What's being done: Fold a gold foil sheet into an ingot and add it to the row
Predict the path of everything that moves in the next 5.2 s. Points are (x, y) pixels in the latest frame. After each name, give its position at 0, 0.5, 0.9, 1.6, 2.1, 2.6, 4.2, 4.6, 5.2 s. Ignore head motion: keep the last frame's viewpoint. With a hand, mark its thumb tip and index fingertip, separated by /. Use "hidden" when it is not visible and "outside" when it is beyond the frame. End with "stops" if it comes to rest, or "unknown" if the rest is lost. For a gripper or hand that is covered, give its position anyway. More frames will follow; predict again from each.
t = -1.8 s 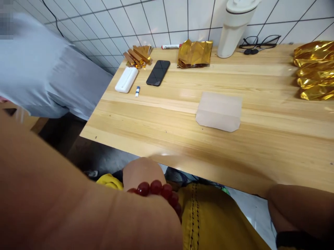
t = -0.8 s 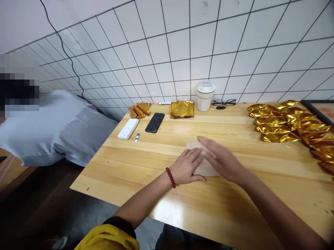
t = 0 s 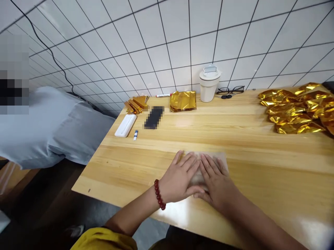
gold foil sheet with tan paper backing: (204, 171) (209, 174) (207, 181) (206, 173) (203, 168) (201, 170) (207, 171) (205, 174) (208, 190)
left hand: (205, 194)/(202, 163) (212, 206)/(200, 171) (208, 213)/(196, 178) (205, 230)/(191, 184) (203, 230)/(202, 198) (197, 223)/(198, 198) unknown
right hand: (194, 188)/(197, 161) (213, 213)/(223, 177) (212, 235)/(218, 194) (212, 248)/(229, 203) (218, 233)/(222, 205) (207, 233)/(208, 209) (221, 238)/(221, 218) (226, 238)/(221, 225) (244, 249)/(224, 234)

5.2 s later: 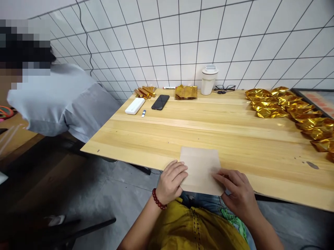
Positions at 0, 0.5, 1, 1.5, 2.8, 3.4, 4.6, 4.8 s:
gold foil sheet with tan paper backing: (200, 170) (201, 169) (200, 165) (200, 161) (201, 159) (200, 161) (203, 163) (203, 162)
left hand: (179, 181)/(190, 175) (182, 177)/(190, 167) (184, 169)/(190, 159) (185, 165)/(182, 146) (205, 186)/(208, 172) (199, 183)/(207, 173) (195, 177)/(197, 169) (204, 185)/(204, 172)
right hand: (227, 188)/(213, 176) (230, 183)/(215, 171) (223, 179)/(216, 175) (217, 171)/(217, 168) (212, 163)/(216, 154) (222, 170)/(218, 170) (216, 179)/(213, 176) (213, 179)/(210, 176)

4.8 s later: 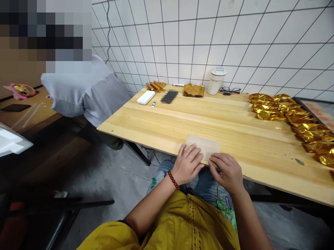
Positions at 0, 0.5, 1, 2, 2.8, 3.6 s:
gold foil sheet with tan paper backing: (203, 149) (202, 149) (203, 150) (200, 156) (201, 167) (210, 116)
left hand: (202, 166)/(203, 156) (201, 165)/(201, 158) (192, 152)/(187, 141) (186, 165)/(173, 157) (191, 167)/(192, 164) (203, 118)/(201, 117)
right hand: (210, 163)/(208, 160) (212, 165)/(210, 162) (211, 158)/(223, 143) (209, 165)/(212, 150) (212, 176)/(215, 148) (218, 122)/(219, 124)

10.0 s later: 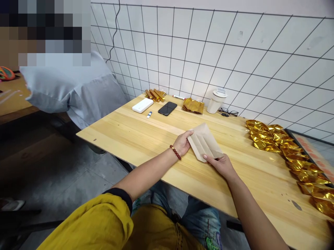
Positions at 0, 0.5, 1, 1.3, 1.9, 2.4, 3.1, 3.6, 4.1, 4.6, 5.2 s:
gold foil sheet with tan paper backing: (205, 143) (205, 140) (206, 136) (203, 138) (205, 141) (205, 142) (205, 143) (205, 144) (204, 140) (210, 146) (208, 145)
left hand: (194, 131)/(196, 130) (190, 129)/(194, 129) (198, 133)/(199, 132) (197, 132)/(198, 131) (194, 134)/(198, 133) (192, 136)/(196, 135) (192, 132)/(201, 137) (194, 138)/(202, 139) (197, 146)/(203, 137) (204, 151)/(208, 142) (200, 148)/(204, 144)
right hand: (203, 156)/(203, 157) (207, 152)/(207, 160) (213, 149)/(211, 156) (207, 152)/(207, 158) (220, 146)/(217, 150) (210, 155)/(221, 138) (218, 147)/(217, 151) (216, 150)/(217, 147) (222, 146)/(224, 138) (213, 151)/(215, 147) (215, 148)/(212, 147)

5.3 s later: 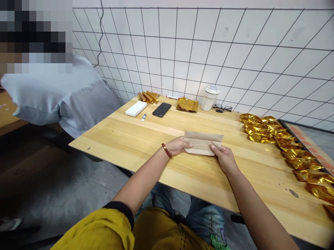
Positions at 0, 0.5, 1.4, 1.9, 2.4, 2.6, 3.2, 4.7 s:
gold foil sheet with tan paper backing: (203, 143) (202, 138) (202, 138) (202, 136) (201, 137) (207, 132) (213, 130) (202, 138)
left hand: (195, 146)/(198, 142) (191, 134)/(189, 131) (197, 136)/(196, 134) (189, 128)/(191, 130) (188, 127)/(190, 128) (181, 125)/(190, 128) (193, 133)/(189, 134) (193, 131)/(193, 132)
right hand: (211, 146)/(208, 145) (205, 150)/(205, 149) (202, 151)/(205, 158) (206, 147)/(205, 156) (204, 149)/(207, 160) (210, 145)/(210, 154) (213, 144)/(212, 152) (203, 151)/(205, 160)

